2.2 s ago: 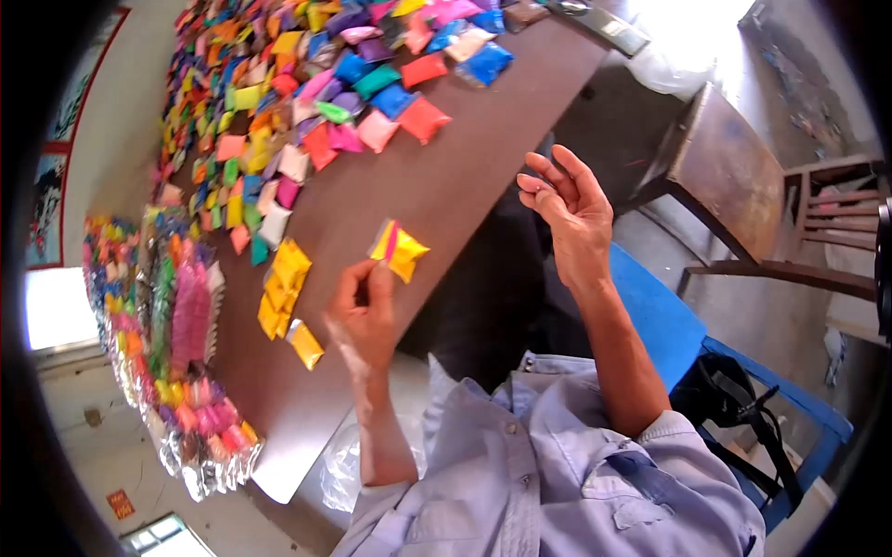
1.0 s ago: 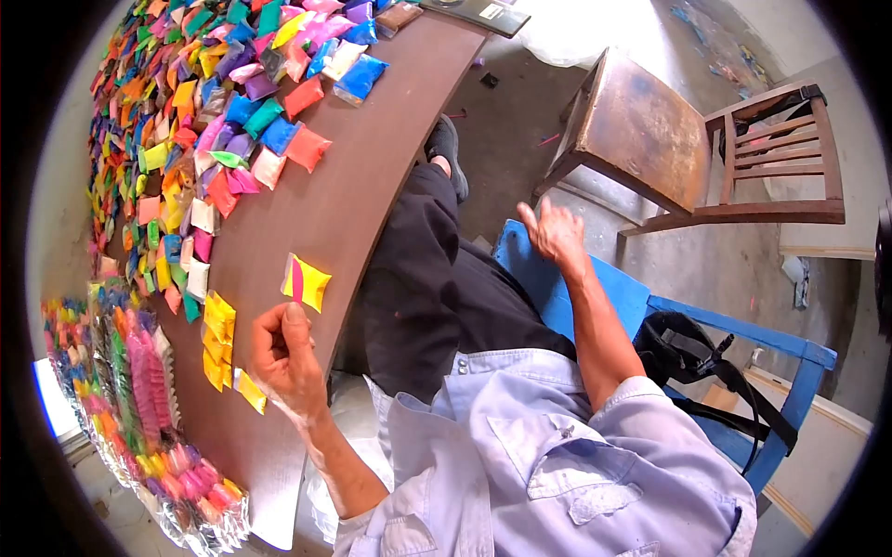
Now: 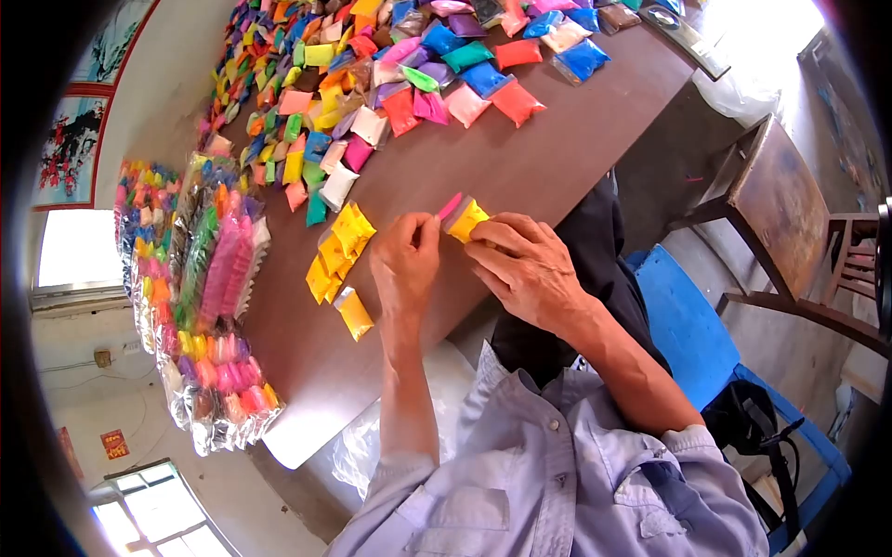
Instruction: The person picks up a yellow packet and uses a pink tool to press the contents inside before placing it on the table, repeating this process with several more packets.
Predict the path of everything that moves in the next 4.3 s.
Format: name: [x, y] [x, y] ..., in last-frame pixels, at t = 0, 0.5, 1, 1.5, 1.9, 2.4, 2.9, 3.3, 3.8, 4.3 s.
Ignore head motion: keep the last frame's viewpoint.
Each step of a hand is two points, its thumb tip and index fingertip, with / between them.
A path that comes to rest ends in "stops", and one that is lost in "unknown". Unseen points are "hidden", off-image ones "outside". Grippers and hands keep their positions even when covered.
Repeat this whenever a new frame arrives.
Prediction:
yellow clay packet: [467, 220] [489, 211] [617, 174] [630, 186] [599, 200] [631, 188] [493, 241] stops
pink plastic sculpting tool: [447, 209] [443, 207] [401, 217] [579, 198] [395, 217] [586, 163] [438, 243] [469, 228] [483, 221] [492, 224]
left hand: [433, 220]/[427, 221] [438, 221]/[435, 227] [402, 231]/[402, 235] [571, 213]/[561, 219] [396, 229]/[397, 235] [579, 175]/[574, 183] [431, 267]/[426, 265] [459, 245]/[455, 244] [466, 233]/[462, 230] [472, 233]/[468, 230]
right hand: [481, 271]/[472, 252] [501, 242]/[506, 221] [661, 178]/[642, 166] [677, 185]/[654, 168] [649, 197]/[626, 182] [678, 200]/[659, 175] [512, 244]/[505, 232] [508, 255]/[507, 243] stops

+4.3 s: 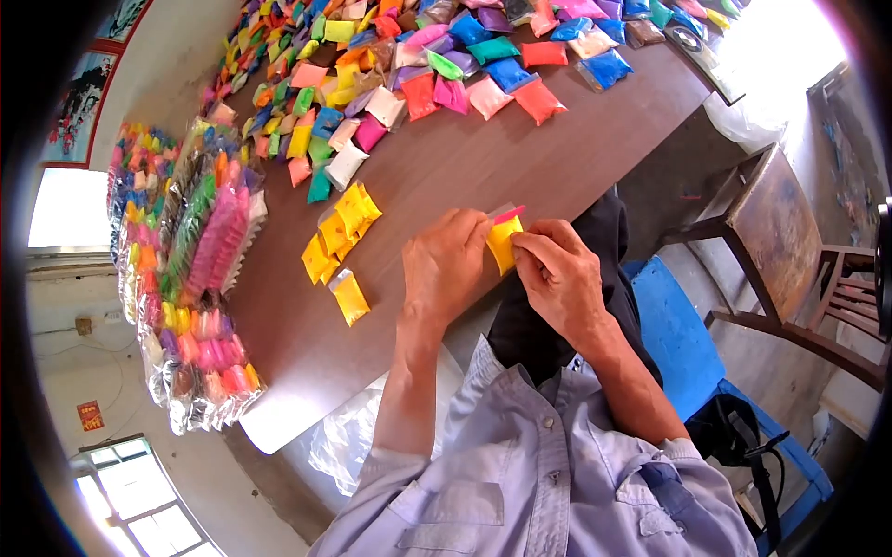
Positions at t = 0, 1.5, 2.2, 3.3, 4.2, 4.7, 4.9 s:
pink plastic sculpting tool: [506, 217] [462, 226] [498, 254] [487, 214] [485, 251] [490, 237] [469, 196]
left hand: [485, 225]/[480, 221] [453, 245]/[447, 247] [485, 267]/[479, 269] [473, 233]/[466, 237] [474, 267]/[468, 269] [474, 249]/[469, 250] [461, 215]/[455, 217]
right hand: [520, 252]/[519, 244] [520, 250]/[517, 230] [523, 247]/[518, 230] [527, 244]/[518, 228] [509, 262]/[509, 228] stops

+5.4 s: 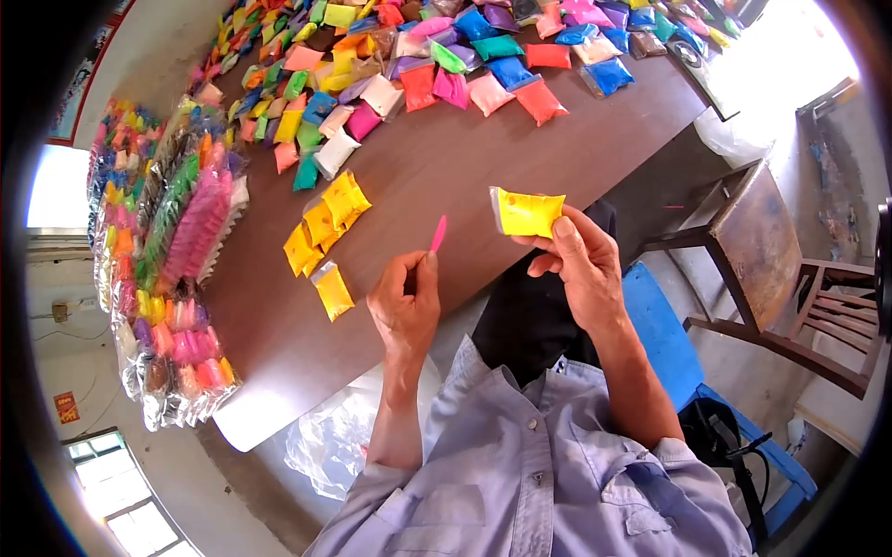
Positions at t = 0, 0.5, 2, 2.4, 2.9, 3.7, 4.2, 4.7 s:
yellow clay packet: [528, 213] [529, 234] [543, 239] [549, 236] [532, 234] [352, 270] stops
pink plastic sculpting tool: [438, 235] [505, 239] [518, 206] [519, 211] [368, 239] [257, 297] stops
left hand: [430, 257]/[423, 259] [494, 262]/[484, 260] [508, 225]/[502, 228] [512, 234]/[504, 235] [370, 260]/[368, 266] [257, 308]/[265, 313] stops
right hand: [562, 219]/[536, 197] [529, 251]/[531, 223] [556, 252]/[561, 229] [557, 251]/[566, 228] [539, 248]/[544, 220] [363, 311]/[344, 282] [359, 308]/[344, 266] [361, 311]/[340, 266]

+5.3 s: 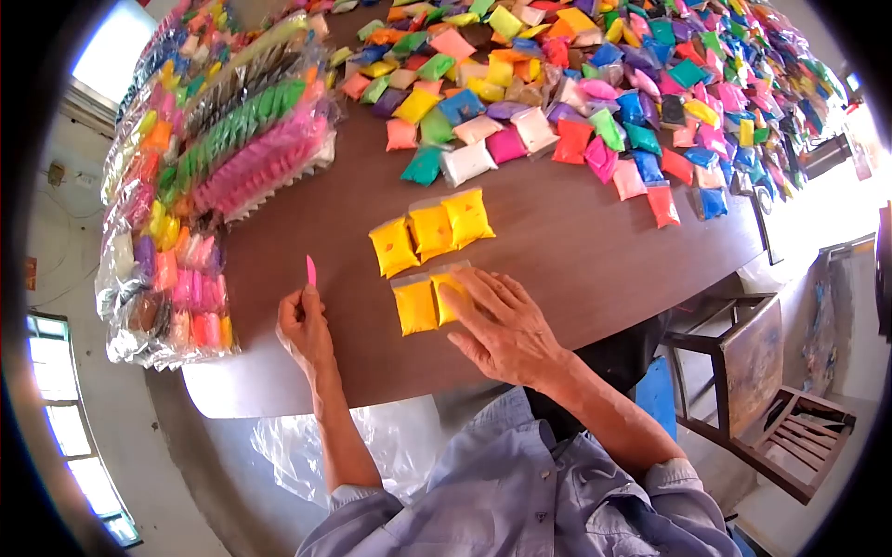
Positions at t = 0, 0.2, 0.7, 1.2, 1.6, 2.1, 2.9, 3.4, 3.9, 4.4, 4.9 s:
pink plastic sculpting tool: [311, 273] [311, 273] [312, 274] [314, 274] [314, 276] [313, 279] [313, 280] [310, 282] [314, 273] [319, 271] [337, 297]
yellow clay packet: hidden hidden hidden [620, 17] [620, 17] [620, 17] [634, 25] [646, 39] [664, 180] [592, 288] [573, 310]
left hand: [308, 285]/[312, 294] [307, 286]/[311, 294] [309, 287]/[312, 295] [309, 285]/[312, 293] [308, 288]/[311, 293] [307, 291]/[308, 297] [306, 290]/[306, 298] [306, 292]/[304, 300] [309, 284]/[306, 286] [315, 284]/[312, 288] [472, 343]/[461, 328]
right hand: [456, 332]/[452, 292] [480, 326]/[469, 303] [550, 292]/[547, 295] [586, 226]/[579, 211] [609, 136]/[609, 125] [590, 138]/[590, 122] [638, 39]/[642, 37] [659, 43]/[660, 41] [678, 182]/[662, 174] [590, 281]/[582, 277] [572, 305]/[575, 304]

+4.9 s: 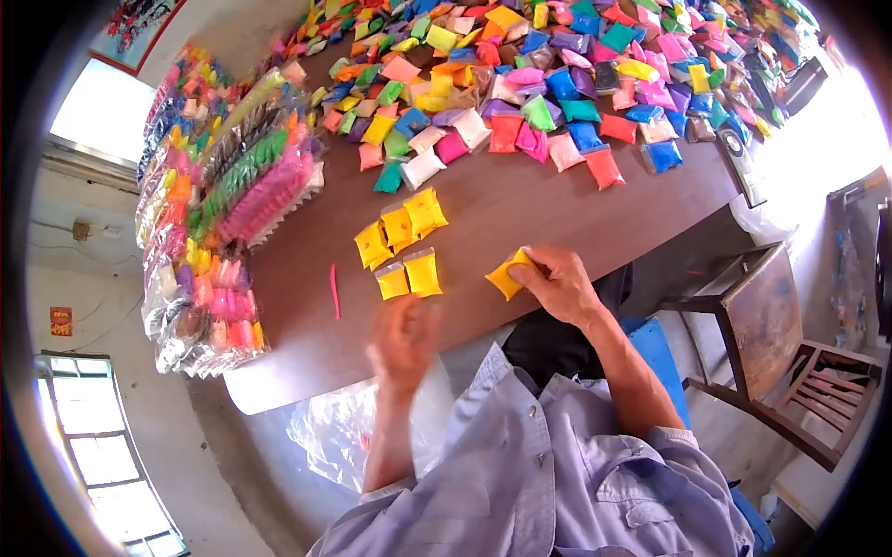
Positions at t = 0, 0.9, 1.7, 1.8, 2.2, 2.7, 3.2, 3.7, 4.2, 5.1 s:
yellow clay packet: [511, 274] [528, 270] [530, 261] [530, 259] [529, 248] [544, 229] [543, 226] [545, 228] [544, 229] [582, 194]
left hand: [426, 310]/[415, 298] [518, 259]/[513, 265] [511, 236]/[512, 244] [513, 230]/[514, 242] [517, 240]/[511, 248] [540, 235]/[536, 243] [529, 234]/[526, 238] [532, 239]/[528, 246] [538, 224]/[532, 228] [585, 202]/[573, 209]
right hand: [512, 270]/[520, 270] [533, 261]/[531, 254] [534, 254]/[540, 253] [532, 250]/[537, 251] [545, 241]/[540, 239] [554, 226]/[553, 225] [551, 220]/[558, 226] [552, 220]/[554, 224] [554, 223]/[550, 226] [610, 195]/[599, 208]

